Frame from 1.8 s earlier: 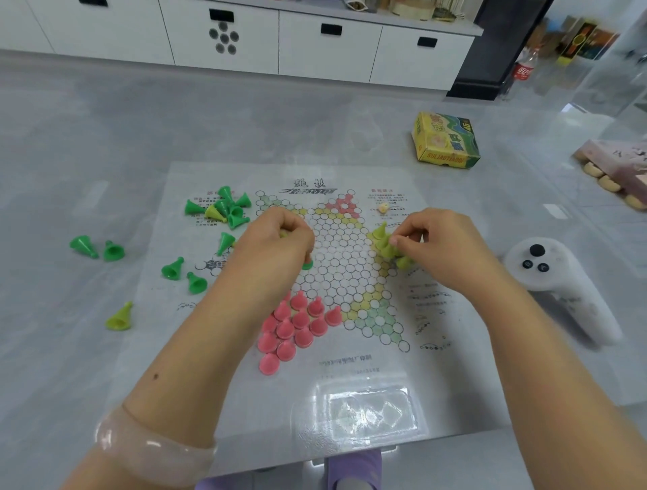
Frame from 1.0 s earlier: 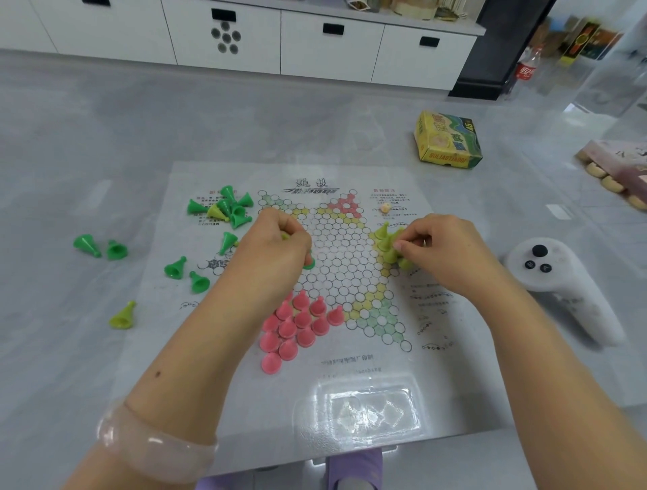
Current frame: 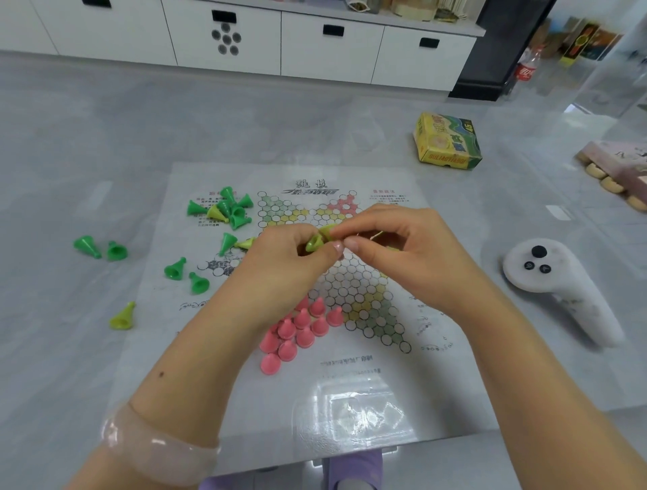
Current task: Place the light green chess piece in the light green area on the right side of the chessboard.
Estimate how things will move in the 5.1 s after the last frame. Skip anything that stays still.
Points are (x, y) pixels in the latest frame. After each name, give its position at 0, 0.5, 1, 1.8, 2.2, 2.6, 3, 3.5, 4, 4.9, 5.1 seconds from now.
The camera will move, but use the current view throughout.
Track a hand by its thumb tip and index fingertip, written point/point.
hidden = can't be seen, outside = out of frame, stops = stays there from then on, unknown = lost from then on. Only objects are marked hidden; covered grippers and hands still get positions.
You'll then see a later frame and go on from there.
light green cone piece: (317, 240) (336, 241) (404, 230) (398, 268) stops
light green cone piece: (123, 318) (123, 318) (123, 318) (123, 318) (123, 318) (123, 318) (123, 318) (123, 318) (119, 316) (111, 311) hidden
left hand: (346, 240)/(331, 265) (330, 245)/(341, 269) (306, 245)/(329, 240) (306, 241)/(329, 238) (304, 240)/(327, 237) (303, 239)/(327, 238) (303, 239)/(327, 238) (300, 236)/(323, 232) (106, 213)/(110, 207) (141, 284)/(108, 296) (116, 255)/(111, 284)
right hand: (341, 240)/(324, 228) (338, 252)/(326, 240) (415, 224)/(406, 220) (400, 255)/(393, 257) (398, 256)/(390, 258) (398, 257)/(390, 260) (398, 258)/(389, 259) (411, 232)/(399, 241) (262, 222)/(250, 219) (220, 203)/(212, 201) (210, 200)/(206, 203)

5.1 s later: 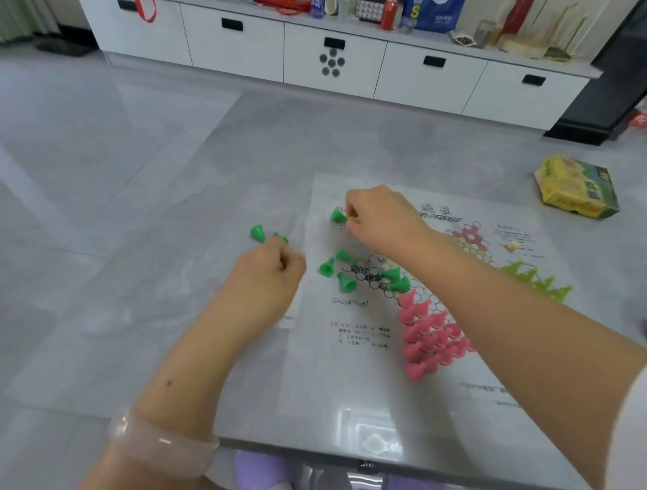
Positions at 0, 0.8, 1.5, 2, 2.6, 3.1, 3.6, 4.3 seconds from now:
light green cone piece: hidden hidden (535, 234) (509, 260) (502, 262) stops
handful of light green cone pieces: hidden (414, 281) (419, 251) (418, 258) stops
left hand: (296, 247)/(294, 271) (438, 255)/(445, 258) (436, 227)/(444, 231) (436, 232)/(445, 232) (437, 233)/(440, 233) stops
right hand: (359, 211)/(351, 214) (549, 227)/(552, 234) (545, 230)/(533, 227) (510, 243)/(506, 249) (504, 245)/(499, 250) (508, 242)/(499, 247) (505, 247)/(504, 251) (503, 250)/(499, 247)

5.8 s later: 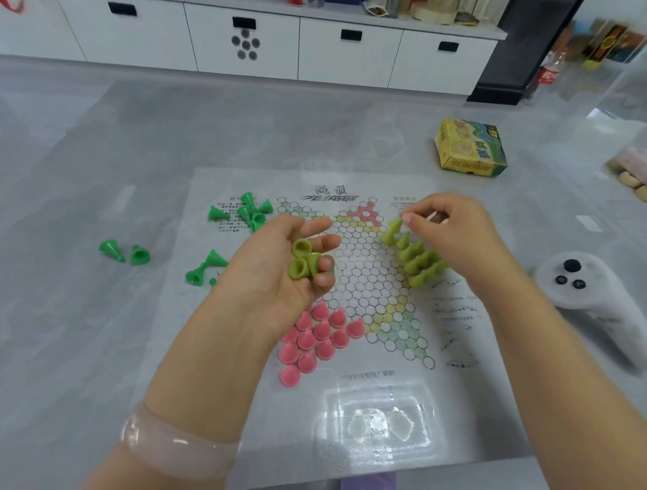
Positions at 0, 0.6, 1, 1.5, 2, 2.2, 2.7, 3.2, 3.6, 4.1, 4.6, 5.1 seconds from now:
light green cone piece: (394, 225) (398, 227) hidden hidden hidden (398, 215) (393, 247) stops
left hand: (315, 229)/(338, 225) (314, 230)/(335, 216) (313, 228)/(333, 215) (318, 227)/(335, 215) (315, 226)/(335, 215) (313, 228)/(333, 214) (311, 227)/(333, 213) stops
right hand: (403, 210)/(399, 213) (406, 212)/(400, 215) (384, 235)/(381, 235) (383, 217)/(379, 219) (390, 214)/(385, 220) (406, 199)/(401, 203) (393, 232)/(392, 235) (395, 233)/(392, 235) (401, 211)/(398, 216) (392, 215)/(394, 224) (394, 217)/(393, 228) (398, 207)/(399, 229)

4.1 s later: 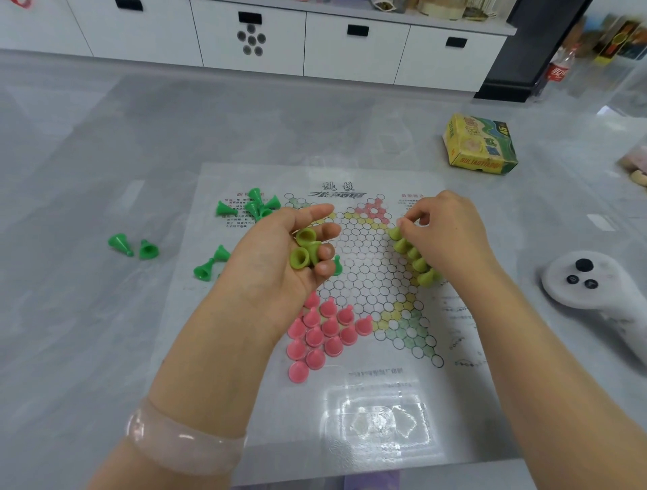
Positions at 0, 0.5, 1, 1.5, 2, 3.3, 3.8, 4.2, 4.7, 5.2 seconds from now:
handful of light green cone pieces: (305, 249) (304, 249) (304, 248) (304, 247) (301, 246) hidden hidden hidden (287, 238) (283, 239)
light green cone piece: hidden hidden hidden hidden hidden (351, 242) (348, 245) (365, 226) (403, 255) (405, 259)
left hand: (320, 221)/(340, 208) (320, 220)/(339, 206) (319, 221)/(340, 207) (320, 219)/(337, 206) (316, 219)/(335, 205) (378, 246)/(343, 174) (375, 243)/(347, 178) (356, 246)/(346, 194) (293, 226)/(295, 203) (291, 216)/(303, 203)
right hand: (401, 212)/(402, 221) (402, 215)/(402, 225) (407, 204)/(408, 227) (402, 232)/(401, 232) (402, 229)/(401, 232) (355, 231)/(348, 234) (349, 238)/(346, 240) (369, 210)/(365, 217) (404, 241)/(400, 243) (405, 242)/(401, 245)

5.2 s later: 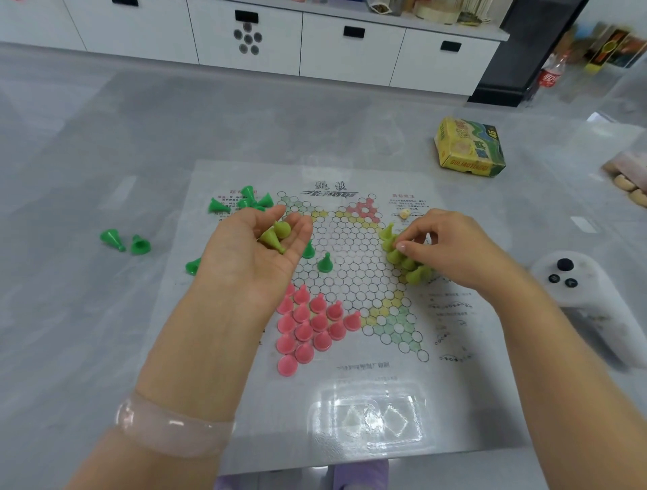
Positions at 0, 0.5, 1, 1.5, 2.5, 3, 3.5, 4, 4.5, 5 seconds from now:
light green cone piece: hidden hidden (365, 239) (371, 228) (399, 269) (399, 271) (399, 273) (399, 273) hidden hidden
light green cone piece: hidden hidden (340, 246) (325, 236) (344, 217) (345, 218) (357, 239) (398, 210) (441, 262) (417, 279)
left hand: (283, 213)/(295, 201) (299, 220)/(306, 203) (366, 246)/(358, 234) (352, 232)/(349, 223) (334, 212)/(340, 212) (336, 215)/(341, 211) (351, 231)/(350, 214) (244, 246)/(239, 212) (225, 249)/(216, 246) (218, 251)/(219, 243)
right hand: (395, 240)/(391, 243) (398, 238)/(392, 241) (364, 211)/(352, 218) (379, 211)/(377, 219) (396, 256)/(402, 264) (396, 254)/(398, 261) (359, 227)/(352, 232) (411, 191)/(400, 196) (454, 244)/(444, 253) (420, 256)/(416, 269)

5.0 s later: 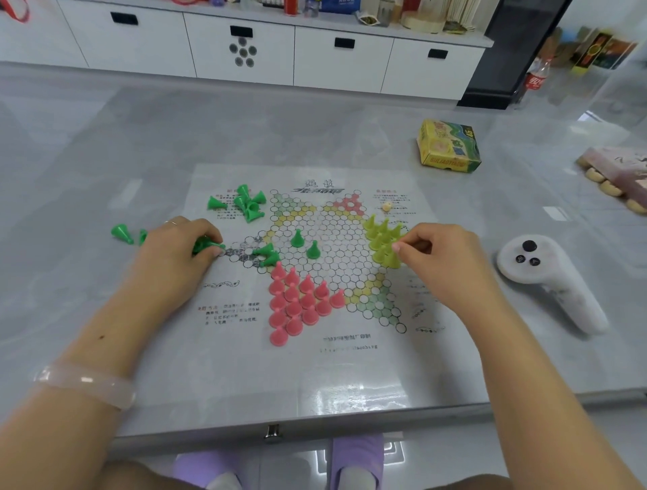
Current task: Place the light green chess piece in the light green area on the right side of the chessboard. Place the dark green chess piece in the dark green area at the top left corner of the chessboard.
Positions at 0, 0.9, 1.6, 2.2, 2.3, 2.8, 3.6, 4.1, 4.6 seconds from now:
light green cone piece: (392, 259) (384, 267) (382, 268) hidden hidden hidden hidden hidden hidden
handful of dark green cone pieces: (203, 245) (202, 248) (198, 245) (76, 208) (58, 209) (53, 237) (94, 235) (87, 231) (80, 231)
small bunch of dark green cone pieces: (267, 255) (267, 255) (267, 255) (267, 255) (267, 255) (256, 236) hidden hidden hidden
left hand: (216, 242)/(217, 236) (210, 246)/(220, 237) (207, 245)/(216, 235) (148, 217)/(159, 211) (138, 214)/(150, 210) (163, 219)/(154, 218) (181, 215)/(190, 211) (172, 216)/(179, 210) (173, 215)/(178, 209)
right hand: (396, 240)/(393, 251) (391, 252)/(384, 257) (421, 211)/(403, 227) (304, 266)/(269, 223) (289, 268)/(253, 229) (247, 251)/(241, 249) (257, 273)/(253, 273) (265, 260)/(263, 265) (265, 261)/(260, 267)

